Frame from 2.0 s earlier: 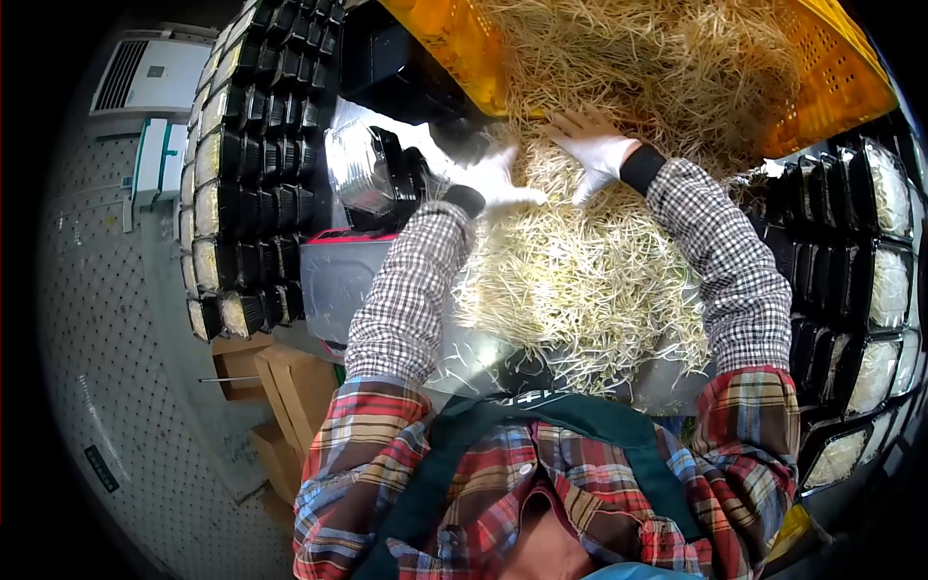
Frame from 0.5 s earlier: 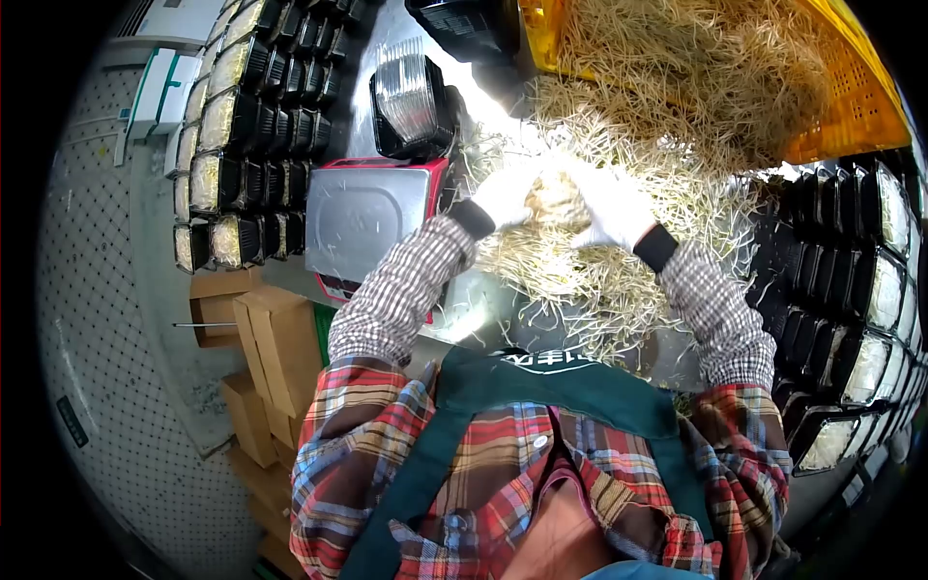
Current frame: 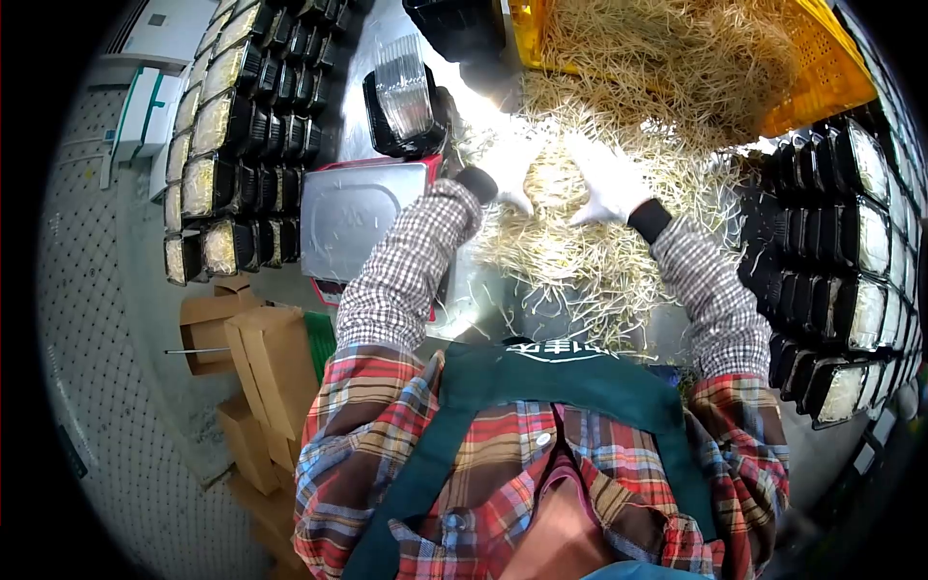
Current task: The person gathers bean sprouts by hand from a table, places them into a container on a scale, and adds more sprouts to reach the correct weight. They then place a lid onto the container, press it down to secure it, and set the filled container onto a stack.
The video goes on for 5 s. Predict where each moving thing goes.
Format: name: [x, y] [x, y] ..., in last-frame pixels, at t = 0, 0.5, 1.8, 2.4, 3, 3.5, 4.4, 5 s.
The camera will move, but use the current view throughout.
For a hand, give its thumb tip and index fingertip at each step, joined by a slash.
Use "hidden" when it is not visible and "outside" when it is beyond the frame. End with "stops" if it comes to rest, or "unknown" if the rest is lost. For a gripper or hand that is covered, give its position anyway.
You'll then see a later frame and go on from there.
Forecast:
bunch of bean sprouts: [554, 184] [544, 216] [558, 200] [585, 217] [557, 234] [581, 249] [534, 213] [505, 224]
left hand: [528, 203]/[541, 141] [522, 220]/[533, 185] [529, 200]/[525, 182] [508, 204]/[514, 182] [547, 234]/[546, 205] [556, 228]/[557, 215] [521, 270]/[517, 255] [464, 219]/[456, 201]
right hand: [576, 221]/[568, 139] [563, 245]/[550, 179] [584, 200]/[587, 186] [613, 228]/[616, 190] [590, 233]/[582, 221] [626, 248]/[629, 243] [533, 229]/[539, 170] [524, 258]/[528, 192]

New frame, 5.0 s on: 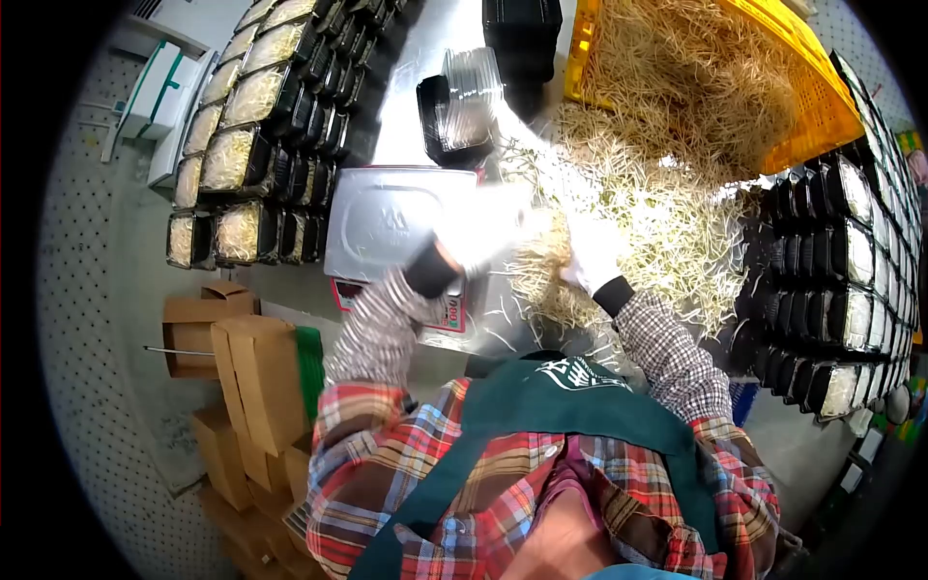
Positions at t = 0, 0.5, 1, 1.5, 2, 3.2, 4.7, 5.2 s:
bunch of bean sprouts: [547, 239] [581, 217] [644, 259] [666, 216] [418, 241] [411, 229] [419, 237] [433, 227]
black plastic tray: hidden hidden hidden [611, 172] [412, 245] [382, 249] [391, 253] [391, 253]
left hand: [541, 220]/[529, 205] outside outside [557, 144]/[575, 106] [406, 244]/[400, 209] [404, 246]/[383, 209] [411, 223]/[403, 197] [431, 238]/[421, 205]
right hand: [561, 273]/[571, 211] [595, 245]/[603, 196] [662, 253]/[653, 246] [692, 257]/[668, 211] [417, 249]/[397, 211] [414, 222]/[390, 194] [446, 237]/[431, 187] [486, 195]/[482, 184]

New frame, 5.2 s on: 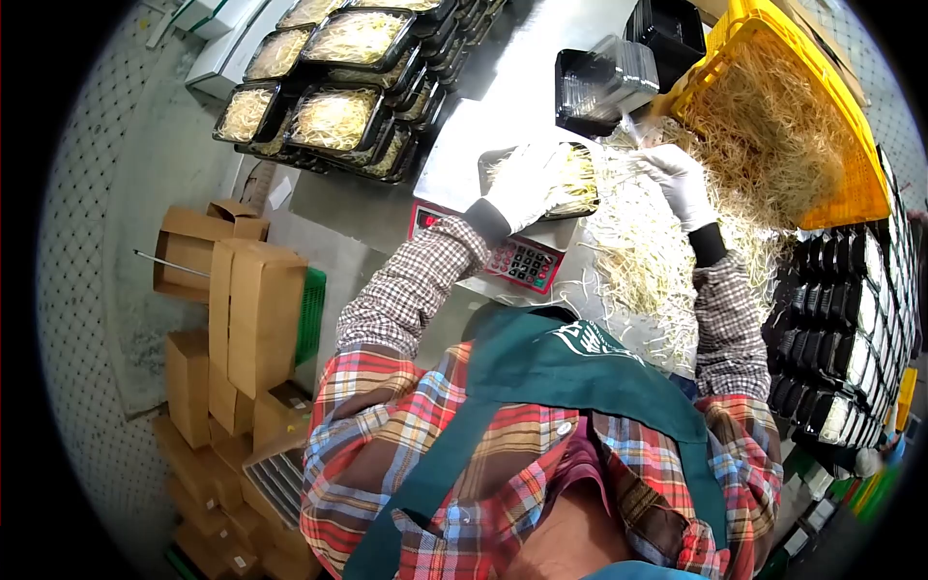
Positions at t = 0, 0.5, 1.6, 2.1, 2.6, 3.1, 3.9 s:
bunch of bean sprouts: [563, 180] [535, 186] [555, 184] [556, 183] [557, 184] [541, 184] [541, 184]
clear plastic lid: hidden hidden hidden hidden hidden [613, 70] [606, 103]
left hand: [566, 188]/[564, 155] [508, 157]/[503, 130] [535, 181]/[534, 144] [545, 184]/[536, 149] [553, 190]/[553, 153] [404, 176]/[408, 154] [558, 104]/[535, 60]
right hand: [641, 165]/[639, 155] [556, 184]/[554, 148] [665, 159]/[662, 141] [570, 171]/[566, 137] [574, 153]/[568, 132] [614, 76]/[610, 71] [664, 99]/[661, 67]

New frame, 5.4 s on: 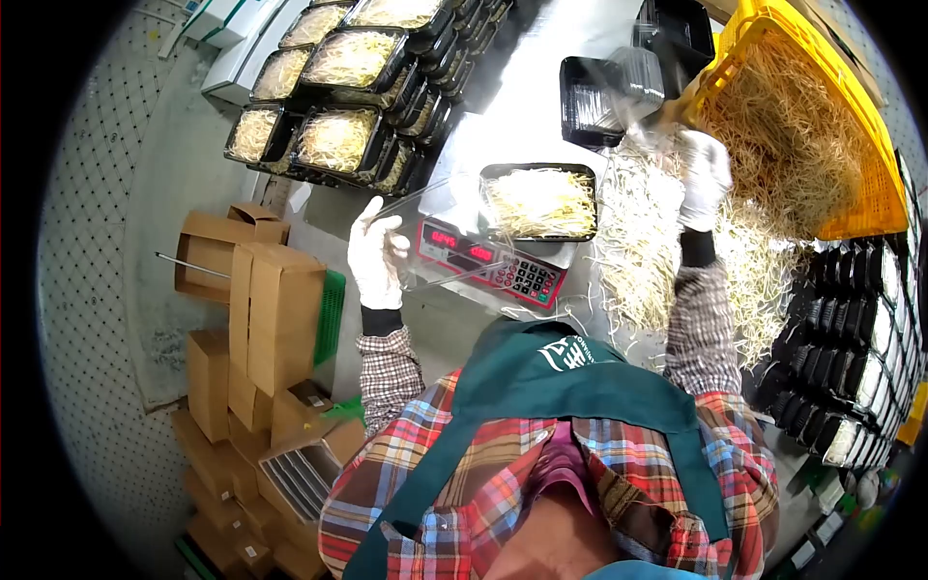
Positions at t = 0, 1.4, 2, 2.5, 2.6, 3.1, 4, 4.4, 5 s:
bunch of bean sprouts: [539, 202] [528, 215] [533, 225] [536, 226] [535, 225] [526, 226] [521, 225] [525, 273] [523, 245]
black plastic tray: [538, 203] [531, 215] [538, 225] [541, 227] [540, 226] [542, 228] [529, 228] [534, 252] [534, 223]
clear plastic lid: [452, 232] [528, 213] [536, 223] [539, 224] [537, 223] [538, 224] [526, 227] [531, 267] [530, 243]
left hand: [384, 218]/[384, 200] [477, 190]/[478, 187] [490, 200]/[503, 188] [495, 205]/[505, 190] [495, 204]/[505, 189] [495, 191]/[506, 186] [493, 217]/[485, 209] [515, 243]/[520, 220] [473, 251]/[457, 223]
right hand: [692, 142]/[688, 137] [566, 165]/[562, 159] [578, 186]/[571, 183] [580, 192]/[577, 188] [579, 186]/[581, 174] [510, 227]/[517, 177] [526, 203]/[542, 168] [529, 244]/[522, 229] [598, 212]/[603, 183]

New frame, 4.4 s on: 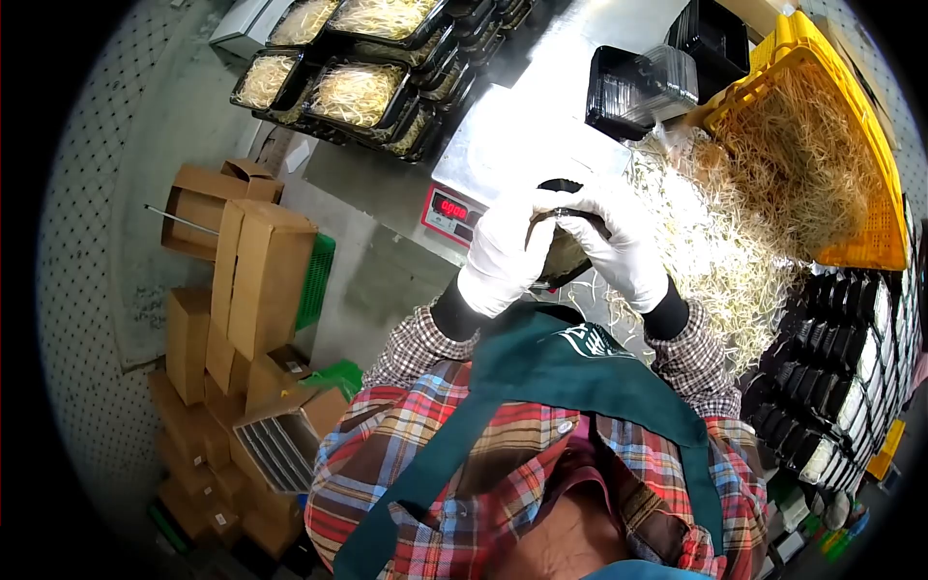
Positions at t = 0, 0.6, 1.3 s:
bunch of bean sprouts: [563, 251] [559, 220] [534, 264]
black plastic tray: [561, 232] [560, 204] [530, 246]
clear plastic lid: [563, 246] [559, 222] [533, 260]
left hand: [548, 219]/[558, 196] [498, 223]/[486, 192] [516, 237]/[516, 220]
right hand: [563, 222]/[559, 206] [631, 201]/[639, 173] [536, 238]/[534, 216]

